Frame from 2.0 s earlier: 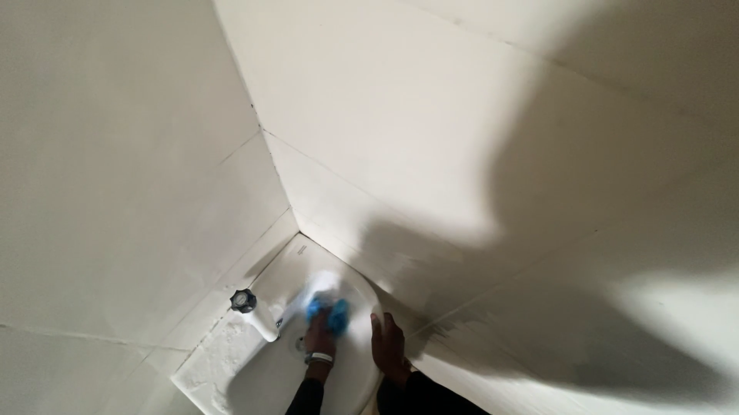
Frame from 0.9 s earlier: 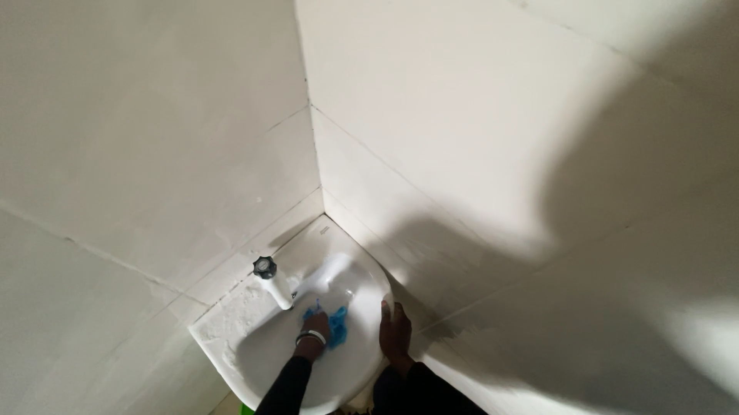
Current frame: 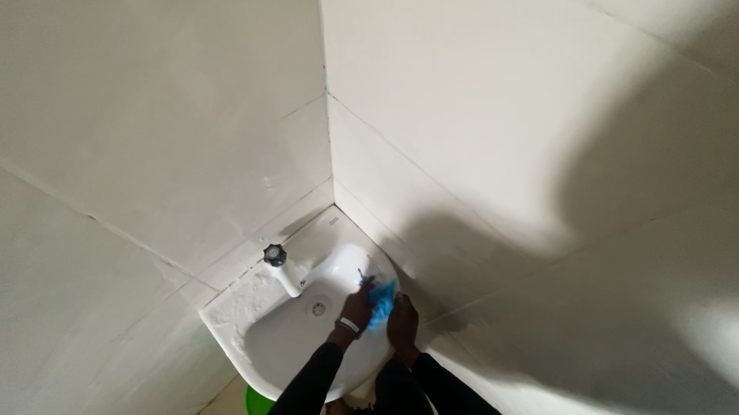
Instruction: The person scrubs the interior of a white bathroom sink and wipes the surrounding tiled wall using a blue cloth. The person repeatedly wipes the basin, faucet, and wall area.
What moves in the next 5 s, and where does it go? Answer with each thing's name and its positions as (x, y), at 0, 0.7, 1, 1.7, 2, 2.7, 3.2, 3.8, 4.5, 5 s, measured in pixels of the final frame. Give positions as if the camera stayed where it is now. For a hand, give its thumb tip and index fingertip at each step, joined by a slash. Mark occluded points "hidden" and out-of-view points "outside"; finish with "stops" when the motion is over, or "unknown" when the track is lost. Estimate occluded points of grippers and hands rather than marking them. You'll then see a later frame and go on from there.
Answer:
blue cloth: (380, 302) (382, 286) (370, 312) (377, 330) (371, 345) (361, 355) (343, 365) (353, 363) (335, 386) (334, 370)
left hand: (372, 300)/(374, 276) (377, 294)/(376, 281) (362, 311)/(361, 301) (377, 333)/(370, 320) (366, 346)/(364, 337) (357, 358)/(354, 343) (336, 370)/(334, 354) (348, 368)/(342, 351) (322, 378)/(310, 368) (318, 362)/(315, 364)
right hand: (398, 295)/(394, 298) (398, 294)/(394, 298) (401, 294)/(397, 294) (400, 292)/(395, 299) (400, 290)/(395, 302) (400, 291)/(395, 306) (402, 292)/(396, 302) (398, 291)/(400, 294) (332, 380)/(324, 364) (327, 362)/(329, 358)

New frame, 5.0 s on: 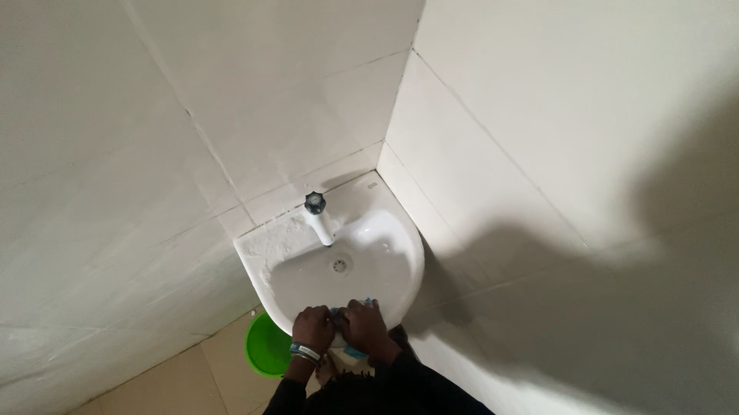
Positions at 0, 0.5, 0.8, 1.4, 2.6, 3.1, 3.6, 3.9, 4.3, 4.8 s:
blue cloth: (346, 326) (378, 301) (376, 306) (383, 304) (401, 254) (382, 296) (352, 315) (365, 308) (350, 311) (335, 317)
left hand: (330, 317)/(327, 319) (329, 308)/(324, 313) (330, 306)/(322, 319) (345, 316)/(338, 320) (402, 315)/(385, 311) (350, 324)/(355, 317) (331, 318)/(333, 317) (318, 313)/(323, 311) (314, 311)/(318, 311) (312, 307)/(315, 310)
right hand: (342, 318)/(343, 316) (372, 296)/(372, 295) (372, 305)/(373, 303) (379, 307)/(381, 297) (400, 257)/(407, 244) (388, 300)/(386, 287) (353, 318)/(358, 306) (365, 311)/(367, 297) (350, 311)/(356, 300) (338, 319)/(342, 307)

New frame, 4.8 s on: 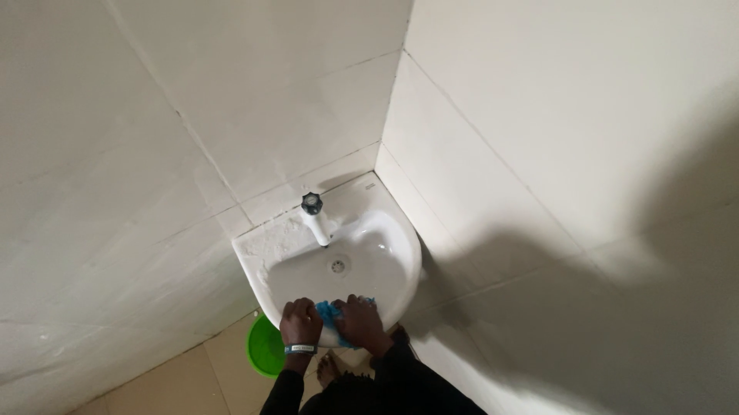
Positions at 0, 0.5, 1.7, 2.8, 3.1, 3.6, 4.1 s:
blue cloth: (331, 315) (338, 315) (332, 301) (316, 326) (294, 325) (268, 287) (254, 271)
left hand: (309, 305)/(311, 308) (305, 305)/(309, 306) (293, 311)/(294, 294) (279, 311)/(293, 298) (264, 319)/(270, 302) (283, 317)/(267, 298) (293, 302)/(271, 289)
right hand: (334, 317)/(338, 305) (329, 328)/(342, 308) (333, 315)/(331, 292) (318, 341)/(307, 325) (308, 338)/(284, 328) (287, 300)/(259, 300) (266, 289)/(246, 283)

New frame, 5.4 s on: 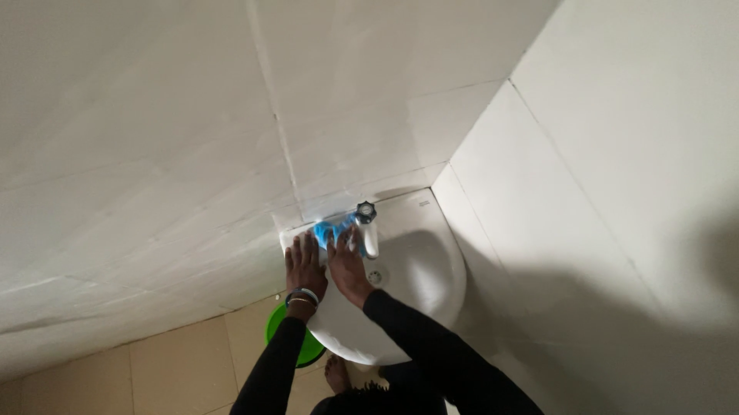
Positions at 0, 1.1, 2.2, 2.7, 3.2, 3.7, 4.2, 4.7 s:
blue cloth: (333, 233) (382, 229) (385, 267) (376, 252) (368, 267) (377, 277) (389, 265) (363, 241)
left hand: (323, 267)/(311, 235) (337, 260)/(339, 228) (353, 259)/(356, 234) (361, 252)/(362, 249) (363, 261)/(362, 257) (366, 261)/(366, 257) stops
right hand: (336, 255)/(333, 229) (389, 236)/(392, 218) (388, 272)/(395, 259) (369, 255)/(377, 244) (370, 252)/(366, 258) (380, 266)/(373, 269) (391, 260)/(394, 254) (368, 255)/(362, 235)

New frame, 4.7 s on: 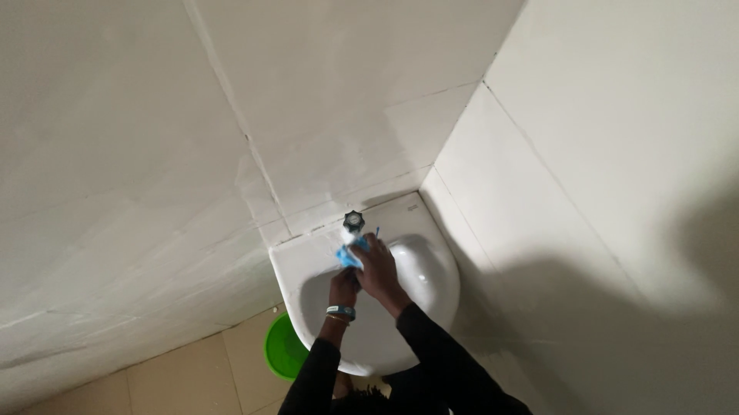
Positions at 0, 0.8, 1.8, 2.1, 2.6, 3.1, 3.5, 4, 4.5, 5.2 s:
blue cloth: (352, 254) (294, 264) (302, 252) (282, 257) (305, 247) (331, 242) (335, 244) (341, 247) (346, 269) (366, 239)
left hand: (356, 272)/(361, 266) (311, 287)/(306, 276) (310, 290)/(284, 267) (305, 288)/(280, 266) (312, 284)/(293, 260) (313, 286)/(299, 256) (312, 277)/(308, 253) (313, 280)/(309, 249) (316, 283)/(312, 246) (331, 272)/(334, 237)
right hand: (359, 267)/(350, 247) (312, 271)/(299, 255) (312, 275)/(294, 262) (286, 272)/(278, 262) (298, 272)/(292, 252) (314, 264)/(319, 244) (312, 259)/(322, 247) (310, 256)/(323, 247) (328, 280)/(334, 277) (369, 256)/(368, 231)

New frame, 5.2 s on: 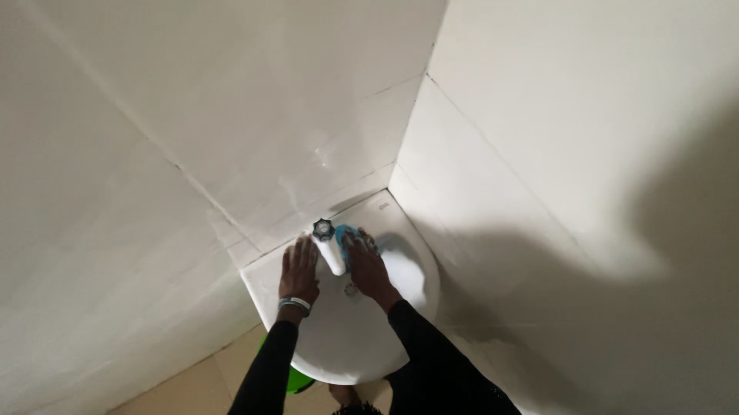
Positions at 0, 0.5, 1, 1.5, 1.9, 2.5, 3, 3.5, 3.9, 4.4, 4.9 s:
blue cloth: (349, 241) (358, 227) (363, 221) (355, 222) (352, 218) (375, 209) (375, 209) (371, 208) (372, 211) (375, 204) (364, 208)
left hand: (317, 278)/(316, 243) (324, 279)/(316, 238) (319, 280)/(315, 241) (321, 277)/(313, 240) (322, 276)/(310, 234) (317, 289)/(324, 269) (354, 242)/(350, 215) (356, 261)/(354, 223) (362, 268)/(358, 226) (355, 284)/(358, 261) (336, 228)/(325, 209)
right hand: (354, 257)/(350, 232) (365, 221)/(363, 208) (360, 232)/(363, 210) (355, 243)/(350, 226) (355, 240)/(349, 228) (374, 229)/(370, 217) (377, 233)/(370, 220) (379, 230)/(369, 216) (381, 231)/(371, 221) (380, 214)/(382, 194) (357, 226)/(359, 219)

